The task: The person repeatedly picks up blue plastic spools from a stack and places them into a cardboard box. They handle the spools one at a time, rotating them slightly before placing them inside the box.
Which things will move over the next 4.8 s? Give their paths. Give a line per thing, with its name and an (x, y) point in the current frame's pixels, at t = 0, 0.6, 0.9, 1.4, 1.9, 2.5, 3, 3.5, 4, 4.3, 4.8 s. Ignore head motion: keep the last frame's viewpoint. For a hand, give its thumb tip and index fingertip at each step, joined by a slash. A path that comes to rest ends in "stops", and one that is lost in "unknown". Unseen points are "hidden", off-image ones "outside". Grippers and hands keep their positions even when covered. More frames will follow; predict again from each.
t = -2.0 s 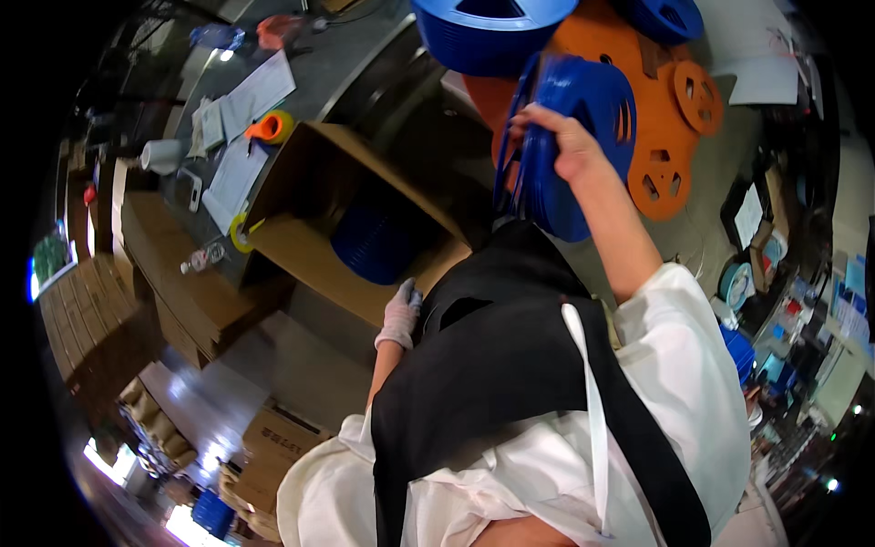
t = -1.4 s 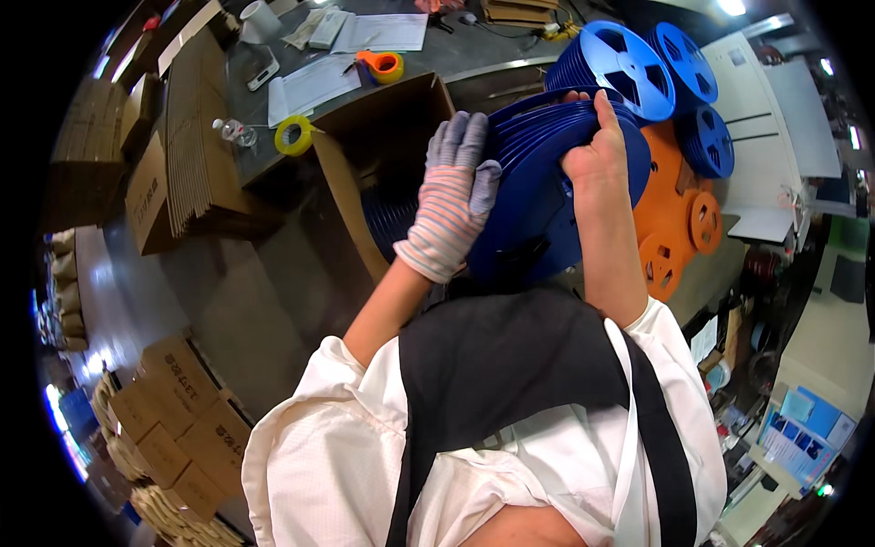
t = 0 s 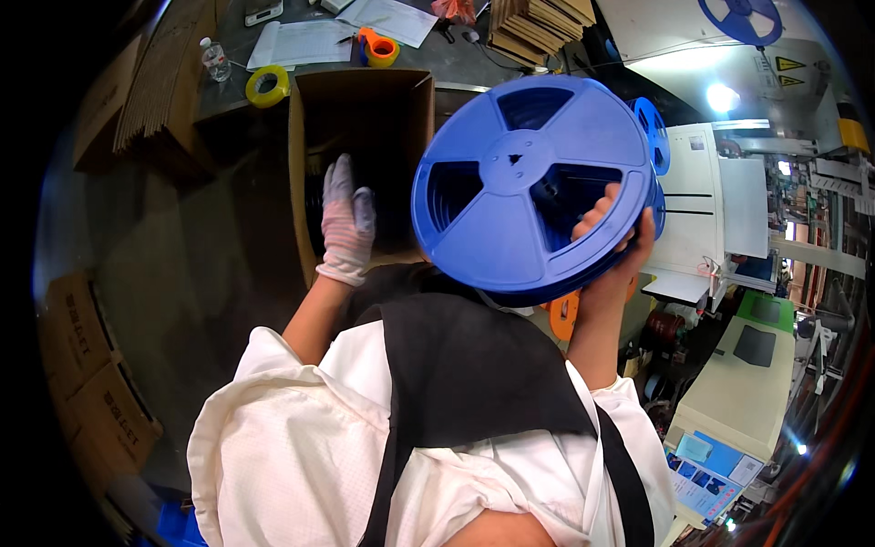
stack of blue plastic spools: (536, 191) (500, 217) (509, 206) (524, 227) (531, 241) (543, 259) (551, 264) (555, 267) (536, 209) (503, 203) (513, 211)
blue plastic spool: (522, 171) (487, 206) (503, 191) (451, 195) (393, 166) (385, 159) (370, 144) (389, 153) hidden hidden hidden
blue plastic spool: hidden hidden hidden hidden hidden hidden hidden hidden (537, 202) (500, 197) (511, 196)
left hand: (365, 190)/(348, 159) (406, 195)/(400, 169) (396, 236)/(418, 204) (378, 253)/(392, 236) (341, 252)/(343, 228) (354, 228)/(353, 208) (371, 179)/(371, 169) (397, 179)/(379, 161) (424, 159)/(412, 134) (540, 250)/(551, 195) (416, 245)/(438, 210)
right hand: (655, 211)/(629, 206) (602, 284)/(581, 279) (624, 254)/(605, 255) (602, 186)/(562, 169) (607, 230)/(582, 217) (610, 263)/(588, 247) (606, 278)/(588, 264) (605, 286)/(591, 273) (623, 266)/(609, 260) (605, 265)/(586, 265) (622, 233)/(604, 229)

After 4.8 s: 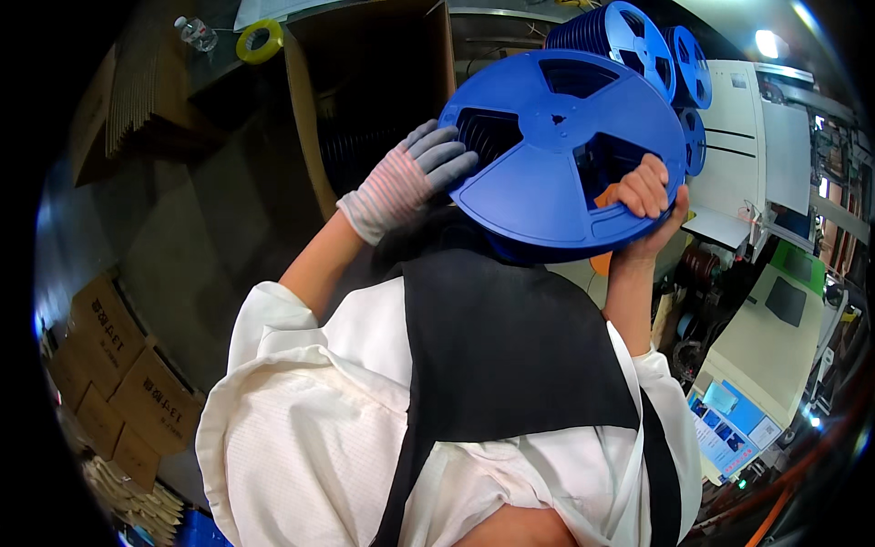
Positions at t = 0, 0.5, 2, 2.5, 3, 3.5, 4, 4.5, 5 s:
stack of blue plastic spools: (563, 155) (600, 174) (614, 191) (571, 184) (573, 171) (581, 175) (599, 147) (576, 147) (618, 161)
blue plastic spool: (561, 137) (476, 88) (508, 155) (434, 104) (373, 98) (412, 77) hidden hidden hidden
blue plastic spool: hidden hidden hidden hidden hidden hidden (594, 137) (570, 130) (499, 96)
left hand: (449, 195)/(472, 154) (391, 162)/(403, 142) (362, 148)/(380, 121) (326, 133)/(337, 120) (363, 102)/(352, 95) (412, 78)/(398, 70) (473, 162)/(479, 119) (471, 184)/(507, 152) (381, 149)/(393, 130)
right hand: (689, 191)/(668, 183) (651, 156)/(630, 143) (626, 206)/(611, 179) (615, 177)/(600, 165) (611, 195)/(596, 184) (607, 201)/(595, 193) (661, 179)/(647, 165) (682, 152)/(653, 132) (642, 177)/(624, 164)

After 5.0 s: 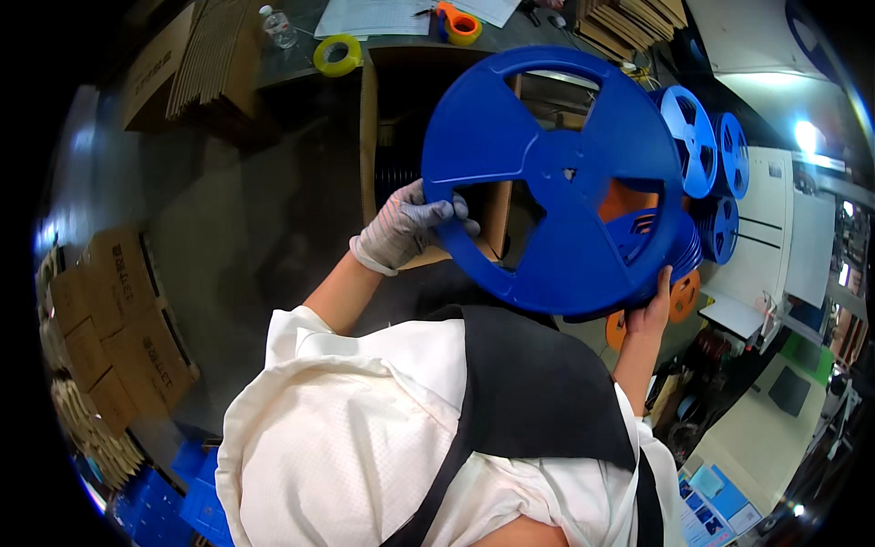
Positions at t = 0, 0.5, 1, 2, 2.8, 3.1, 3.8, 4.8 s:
stack of blue plastic spools: (649, 246) (589, 236) (632, 270) (608, 265) (619, 273) (628, 246) (660, 260) (631, 296)
blue plastic spool: (558, 178) (573, 216) (558, 238) (428, 159) (463, 144) hidden hidden hidden
blue plastic spool: hidden hidden hidden hidden hidden (628, 236) (554, 182) (552, 255)
left hand: (448, 204)/(459, 187) (456, 211)/(474, 198) (428, 210)/(445, 220) (420, 175)/(415, 160) (465, 166)/(443, 145) (497, 237)/(519, 198) (457, 218)/(469, 201) (429, 207)/(450, 211)
right hand: (668, 265)/(654, 249) (666, 292)/(657, 258) (658, 295)/(646, 266) (646, 281)/(632, 274) (650, 300)/(637, 292) (705, 299)/(683, 281) (688, 260)/(674, 235) (650, 312)/(638, 292)

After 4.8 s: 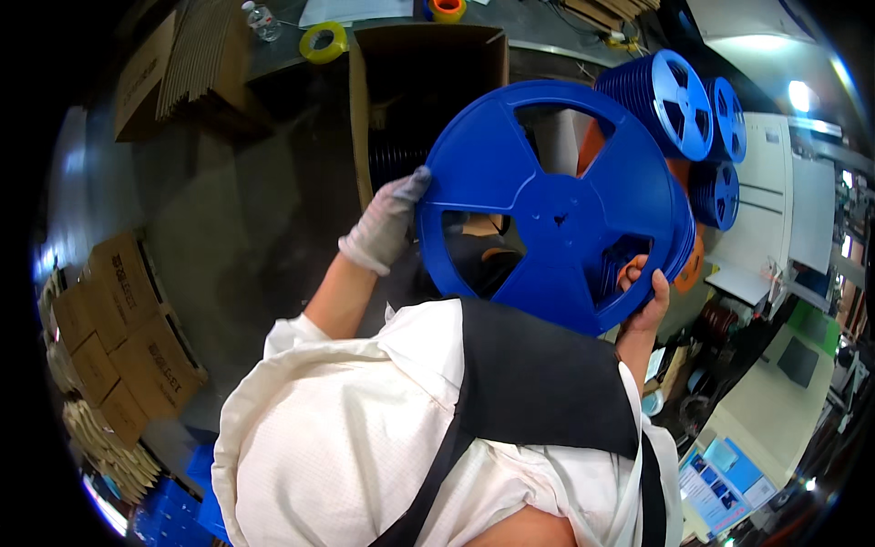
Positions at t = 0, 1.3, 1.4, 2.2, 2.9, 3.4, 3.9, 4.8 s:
stack of blue plastic spools: (636, 253) (612, 231) (613, 231) (616, 181) (585, 208) (606, 227) (660, 234) (630, 254)
blue plastic spool: (551, 212) (430, 106) (431, 105) hidden hidden hidden hidden hidden
blue plastic spool: hidden hidden hidden hidden (580, 201) (588, 192) (551, 181) (558, 211)
left hand: (421, 171)/(443, 175) (424, 126)/(421, 109) (425, 125)/(422, 108) (539, 88)/(533, 59) (487, 177)/(488, 139) (473, 224)/(497, 200) (441, 196)/(458, 187) (446, 203)/(463, 203)
right hand: (657, 269)/(642, 249) (653, 253)/(634, 242) (653, 254)/(634, 243) (714, 275)/(690, 274) (706, 276)/(671, 276) (711, 214)/(670, 187) (666, 245)/(664, 226) (657, 264)/(652, 241)

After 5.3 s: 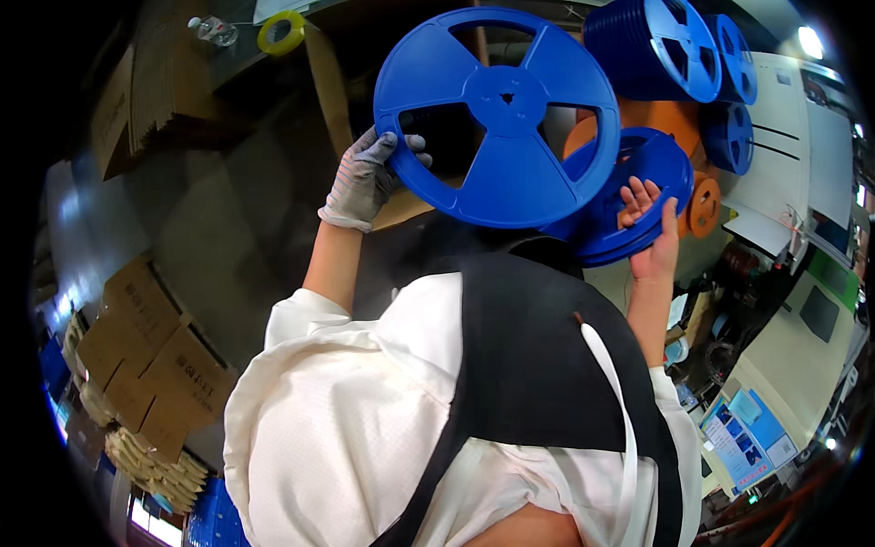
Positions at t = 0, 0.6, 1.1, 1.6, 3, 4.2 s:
stack of blue plastic spools: (622, 196) (620, 203) (636, 182) (614, 135) hidden hidden
blue plastic spool: (499, 112) (399, 78) (429, 74) hidden hidden hidden
blue plastic spool: hidden hidden hidden (616, 125) (547, 159) (419, 106)
blue plastic spool: hidden hidden hidden hidden (644, 181) (606, 176)
left hand: (388, 133)/(401, 124) (390, 86)/(390, 87) (440, 102)/(412, 79) (483, 151)/(511, 137) (405, 74)/(428, 60) (360, 135)/(364, 123)
right hand: (674, 198)/(649, 182) (673, 219)/(646, 205) (705, 230)/(675, 197) (741, 216)/(711, 171) (692, 204)/(680, 174) (633, 173)/(621, 163)

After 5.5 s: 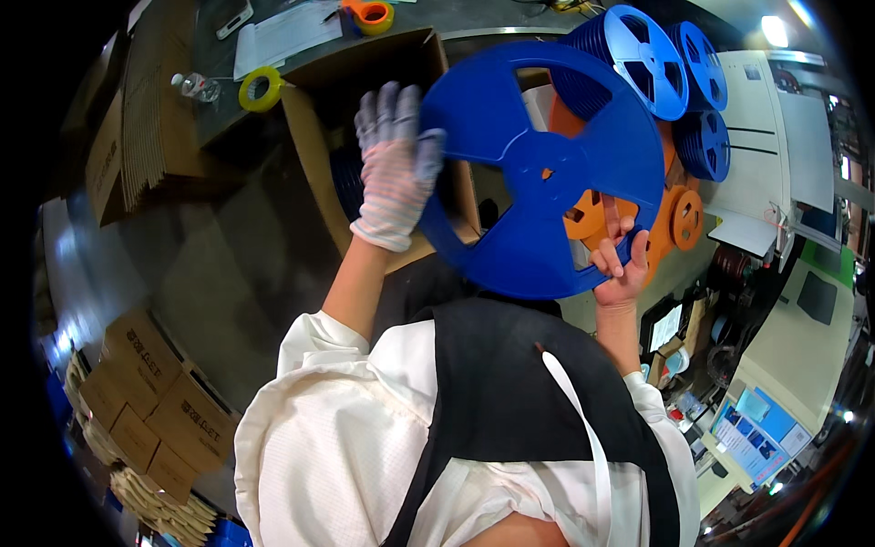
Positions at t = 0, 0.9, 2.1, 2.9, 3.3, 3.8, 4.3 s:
blue plastic spool: (544, 171) (514, 163) (501, 205) (380, 173) (347, 200) (363, 142) (385, 121)
left hand: (448, 137)/(418, 93) (420, 229)/(430, 200) (381, 126)/(403, 124) (339, 215)/(338, 201) (324, 235)/(319, 225) (368, 162)/(361, 159) (390, 137)/(377, 133)
right hand: (647, 233)/(628, 227) (680, 188)/(630, 164) (630, 214)/(614, 217) (366, 486)/(292, 417) (314, 524)/(244, 490) (478, 260)/(451, 207) (593, 178)/(582, 175)

